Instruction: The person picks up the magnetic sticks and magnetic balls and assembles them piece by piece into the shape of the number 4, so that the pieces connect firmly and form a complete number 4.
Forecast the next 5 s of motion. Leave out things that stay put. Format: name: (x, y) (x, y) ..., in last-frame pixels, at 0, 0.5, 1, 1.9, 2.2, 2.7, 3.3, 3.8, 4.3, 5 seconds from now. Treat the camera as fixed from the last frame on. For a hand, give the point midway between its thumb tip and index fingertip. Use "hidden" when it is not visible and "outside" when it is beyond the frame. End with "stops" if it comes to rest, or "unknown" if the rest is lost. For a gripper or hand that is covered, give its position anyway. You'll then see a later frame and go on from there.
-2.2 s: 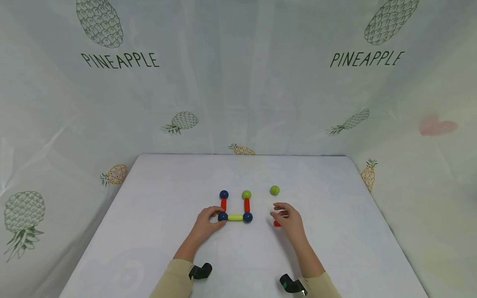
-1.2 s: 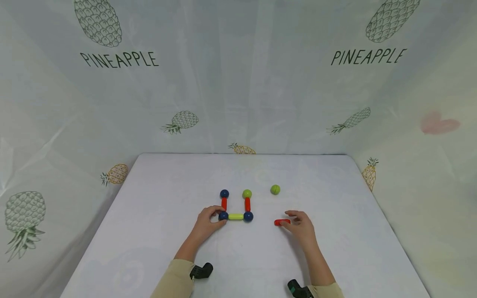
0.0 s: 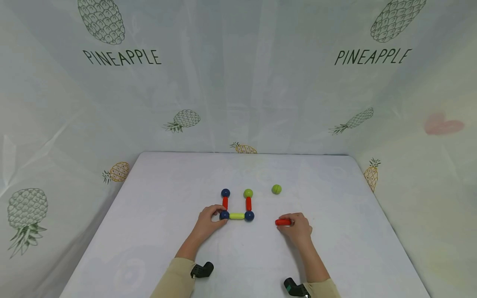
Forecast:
red magnetic stick: (283, 222) (285, 221) (278, 217) (264, 220) (258, 222) (253, 226) stops
right hand: (283, 226) (284, 224) (278, 221) (263, 224) (258, 226) (253, 226) stops

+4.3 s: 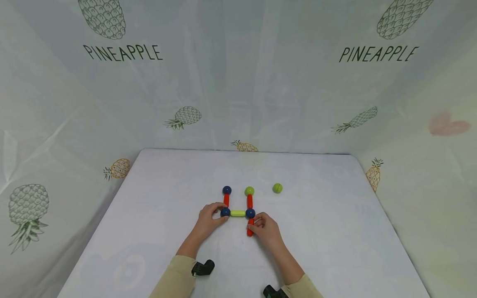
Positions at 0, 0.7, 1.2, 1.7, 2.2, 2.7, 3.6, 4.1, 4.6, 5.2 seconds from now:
right hand: (252, 227) (252, 226) (256, 222) (266, 210) (276, 199) (280, 193) (278, 189) (277, 188) (277, 189) (275, 193)

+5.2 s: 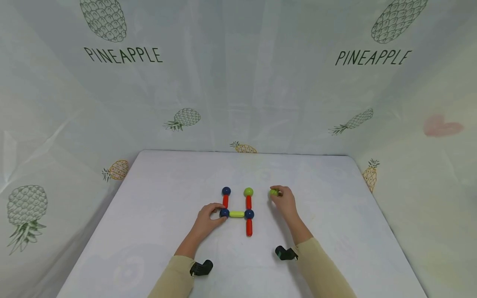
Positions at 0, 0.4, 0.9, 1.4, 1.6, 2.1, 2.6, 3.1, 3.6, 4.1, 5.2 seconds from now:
green magnetic ball: (274, 193) (272, 197) (269, 203) (267, 209) (267, 211) (262, 219) (261, 228) (258, 231) (256, 235) (255, 238) hidden
right hand: (273, 194) (272, 199) (268, 205) (267, 211) (266, 214) (261, 223) (260, 231) (258, 234) (256, 239) (255, 243) unknown

